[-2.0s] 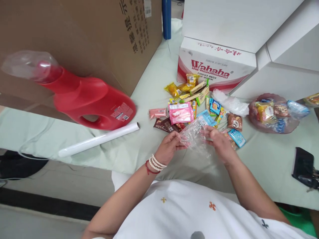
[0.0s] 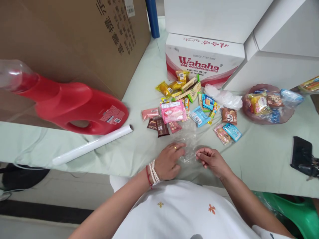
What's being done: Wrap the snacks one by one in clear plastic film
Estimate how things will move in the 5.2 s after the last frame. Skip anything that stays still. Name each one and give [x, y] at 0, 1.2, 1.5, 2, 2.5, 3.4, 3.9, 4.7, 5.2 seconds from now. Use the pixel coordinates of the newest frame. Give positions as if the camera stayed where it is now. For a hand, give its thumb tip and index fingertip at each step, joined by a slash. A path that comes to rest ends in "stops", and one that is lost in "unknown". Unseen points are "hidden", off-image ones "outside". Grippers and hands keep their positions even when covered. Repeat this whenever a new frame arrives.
clear plastic film sheet: [188, 146] [187, 134] [187, 135] [186, 137] [188, 162] [181, 135] [185, 145] [179, 143] [175, 152]
left hand: [180, 164]/[186, 158] [185, 148]/[185, 151] [183, 151]/[184, 152] [179, 157]/[185, 160] [173, 162]/[179, 166] [173, 138]/[177, 142] [162, 132]/[165, 141] [157, 134]/[162, 139] [157, 136]/[159, 146]
right hand: [196, 153]/[197, 155] [191, 149]/[192, 152] [192, 147]/[193, 149] [191, 152]/[188, 153] [186, 147]/[187, 148] [182, 136]/[183, 139] [197, 127]/[197, 130] [183, 142]/[185, 146] [186, 142]/[188, 146]

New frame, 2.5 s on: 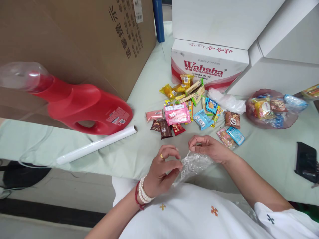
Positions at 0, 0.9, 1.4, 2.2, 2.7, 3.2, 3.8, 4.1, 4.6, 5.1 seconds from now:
clear plastic film sheet: [193, 165] [186, 138] [189, 147] [183, 145] [180, 154] [183, 146] [187, 151] [192, 154] [193, 153] [194, 158]
left hand: [178, 165]/[185, 169] [178, 140]/[181, 144] [166, 134]/[169, 143] [162, 136]/[166, 141] [161, 138]/[163, 147] [149, 138]/[150, 143] [175, 160]/[177, 157] [164, 168]/[163, 172] [175, 162]/[180, 157] [181, 175]/[178, 151]
right hand: [191, 150]/[192, 151] [188, 138]/[188, 142] [202, 130]/[202, 133] [188, 145]/[189, 148] [190, 145]/[192, 149] [212, 144]/[214, 148] [204, 145]/[207, 149] [214, 147]/[217, 149] [211, 150]/[215, 154] [215, 162]/[213, 156]

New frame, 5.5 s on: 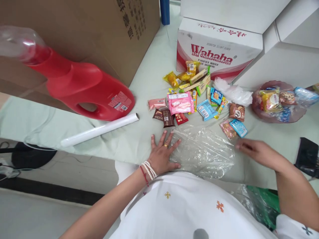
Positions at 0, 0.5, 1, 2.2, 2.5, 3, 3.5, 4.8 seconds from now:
clear plastic film sheet: [202, 150] [196, 150] [196, 150] [193, 149] [197, 146] [195, 148] [194, 142] [195, 134]
light blue snack packet: [207, 110] [207, 110] [207, 110] [197, 133] [194, 138] [204, 141] stops
left hand: [181, 165]/[180, 140] [179, 168]/[178, 143] [182, 154]/[187, 144] [184, 146]/[184, 131] [183, 144]/[182, 129] [169, 154]/[180, 149] [170, 155]/[174, 156] [165, 131]/[165, 130]
right hand: [235, 147]/[236, 149] [188, 119]/[185, 120] [207, 141]/[204, 135] [199, 140]/[195, 125] [195, 146]/[190, 133] [212, 170]/[209, 159] [213, 164]/[212, 166] [226, 135]/[220, 137]

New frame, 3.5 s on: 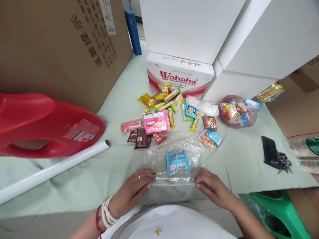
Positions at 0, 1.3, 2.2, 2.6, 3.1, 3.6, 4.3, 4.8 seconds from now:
clear plastic film sheet: [175, 159] [176, 151] [182, 149] [176, 151] [170, 156] [173, 159] [172, 159] [183, 159]
light blue snack packet: [177, 163] [177, 163] [177, 163] [177, 159] [171, 160] [171, 162] [172, 161] [182, 159]
left hand: [150, 181]/[155, 181] [143, 154]/[143, 152] [180, 166]/[185, 154] [174, 166]/[183, 157] [169, 170]/[177, 164] [166, 166]/[160, 173] [167, 164]/[165, 165] [176, 157]/[173, 150]
right hand: [197, 180]/[196, 183] [204, 145]/[201, 148] [213, 140]/[212, 142] [174, 137]/[173, 127] [184, 163]/[172, 163] [184, 165]/[171, 166] [183, 165]/[170, 169] [191, 155]/[191, 146]

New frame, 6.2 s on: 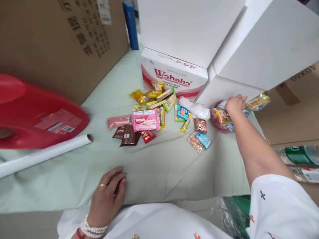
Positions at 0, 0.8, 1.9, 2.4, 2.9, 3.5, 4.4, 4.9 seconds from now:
clear plastic film sheet: hidden [192, 104] [174, 153] [165, 157] [168, 152] [173, 148] [166, 158] [166, 157]
left hand: [123, 180]/[126, 176] [124, 182]/[129, 178] [174, 158]/[172, 156] [155, 153]/[156, 158] [155, 154]/[154, 159] [146, 151]/[145, 153] [162, 159]/[160, 161] [162, 159]/[161, 162]

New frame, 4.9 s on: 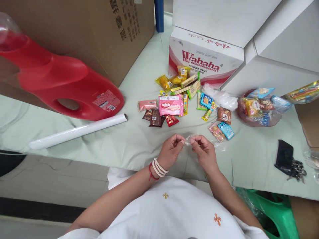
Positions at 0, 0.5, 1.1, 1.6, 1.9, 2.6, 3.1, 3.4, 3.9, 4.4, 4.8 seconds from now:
clear plastic film sheet: [190, 140] [190, 141] [195, 136] [193, 139] [186, 145] [186, 146] [185, 146] [189, 146] [189, 147] [187, 149] [187, 145]
left hand: [186, 141]/[184, 143] [190, 138]/[184, 141] [186, 139]/[183, 141] [186, 136]/[185, 133] [178, 129]/[178, 135] [183, 135]/[179, 148] [183, 137]/[180, 138] [187, 141]/[182, 138] [186, 138]/[184, 142] [181, 137]/[180, 142] [176, 133]/[175, 137]
right hand: [191, 140]/[190, 142] [191, 148]/[188, 147] [198, 138]/[197, 137] [193, 140]/[191, 141] [193, 147]/[192, 145] [187, 142]/[189, 140] [191, 145]/[192, 147] [196, 144]/[196, 149] [192, 146]/[194, 141] [191, 141]/[194, 134] [202, 126]/[202, 131]

